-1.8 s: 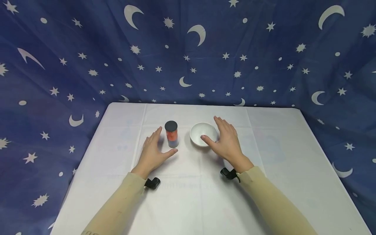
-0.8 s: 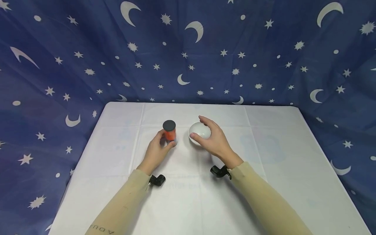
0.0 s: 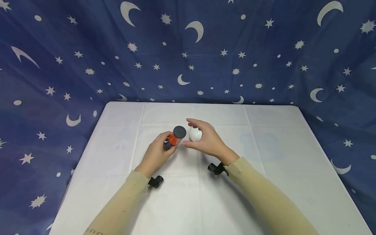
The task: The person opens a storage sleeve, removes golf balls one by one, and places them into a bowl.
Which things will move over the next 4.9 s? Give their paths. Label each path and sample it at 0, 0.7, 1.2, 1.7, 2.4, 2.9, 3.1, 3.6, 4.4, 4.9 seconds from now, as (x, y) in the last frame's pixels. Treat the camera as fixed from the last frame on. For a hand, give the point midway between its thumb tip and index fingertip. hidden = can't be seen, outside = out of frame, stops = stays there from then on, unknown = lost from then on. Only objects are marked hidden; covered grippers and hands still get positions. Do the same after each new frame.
black round cap: (180, 132) (180, 133) (182, 132) (187, 132) (187, 134) (188, 139) (189, 140) stops
orange golf ball: (176, 136) (176, 137) (178, 137) (181, 135) (181, 136) (181, 140) stops
right hand: (184, 131) (177, 136) (180, 134) (184, 135) (184, 135) (186, 141) (186, 142) (188, 141) (188, 143) (188, 144)

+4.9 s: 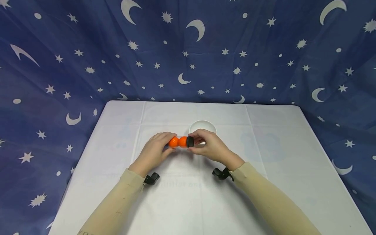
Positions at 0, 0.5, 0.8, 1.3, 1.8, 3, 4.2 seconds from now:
black round cap: (190, 142) (191, 143) (191, 141) (192, 141) (199, 136) (238, 132) (240, 135)
right hand: (188, 144) (190, 147) (192, 145) (190, 144) (199, 138) (237, 133) (240, 136)

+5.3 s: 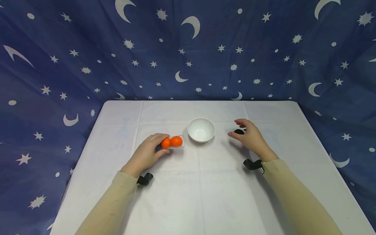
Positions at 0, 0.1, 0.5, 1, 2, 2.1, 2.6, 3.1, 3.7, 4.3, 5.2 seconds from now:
clear plastic golf ball sleeve: (167, 143) (167, 143) (169, 144) (172, 145) (175, 146) (175, 146) (174, 144) (174, 142) (173, 142) stops
orange golf ball: (177, 141) (177, 142) (178, 142) (181, 144) (185, 145) (185, 145) (184, 144) (184, 144) (188, 144) (189, 144) (196, 139)
orange golf ball: (166, 143) (166, 143) (168, 144) (171, 145) (174, 146) (174, 146) (173, 144) (173, 142) (175, 142) (177, 142) (172, 142)
blue golf ball: (159, 146) (159, 146) (160, 147) (163, 148) (166, 149) (166, 149) (166, 147) (166, 145) (167, 144) (168, 143) (164, 143)
left hand: (169, 144) (169, 144) (170, 145) (173, 146) (176, 147) (176, 146) (175, 144) (174, 143) stops
right hand: (231, 128) (227, 128) (214, 131) (198, 142) (190, 146) (189, 146) (189, 146) (189, 146) (189, 146) (188, 146) (195, 142)

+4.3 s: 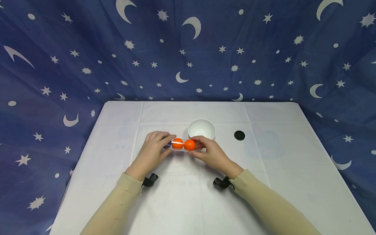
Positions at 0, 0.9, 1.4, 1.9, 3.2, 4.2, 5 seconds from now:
orange golf ball: (190, 145) (196, 141) (203, 133) (203, 126) (197, 134) stops
orange golf ball: (177, 144) (173, 143) (170, 144) hidden (166, 146) (169, 145) (170, 145)
blue golf ball: (168, 144) (164, 144) (162, 147) hidden (158, 149) (161, 148) (162, 149)
right hand: (189, 147) (195, 143) (202, 135) (202, 128) (196, 133) (195, 133) (192, 144)

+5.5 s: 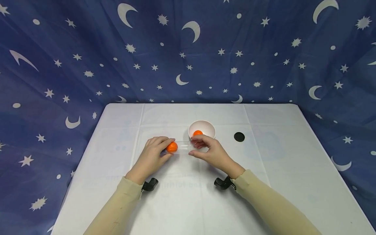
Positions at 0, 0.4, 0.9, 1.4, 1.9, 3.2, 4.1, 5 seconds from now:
orange golf ball: (172, 147) (172, 147) (174, 145) (173, 144) (173, 144) (189, 147) (193, 146) (205, 129)
blue golf ball: (164, 150) (164, 151) (165, 149) (165, 148) hidden (177, 145) stops
right hand: (190, 146) (189, 146) (189, 145) (189, 145) (189, 147) (189, 148) (193, 147) (205, 129)

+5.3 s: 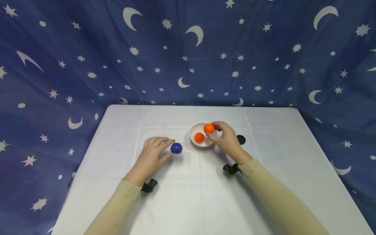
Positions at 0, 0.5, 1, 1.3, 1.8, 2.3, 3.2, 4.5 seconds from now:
right hand: (208, 130) (207, 131) (205, 132) (205, 133) (205, 131) (198, 134) (191, 150) (190, 150)

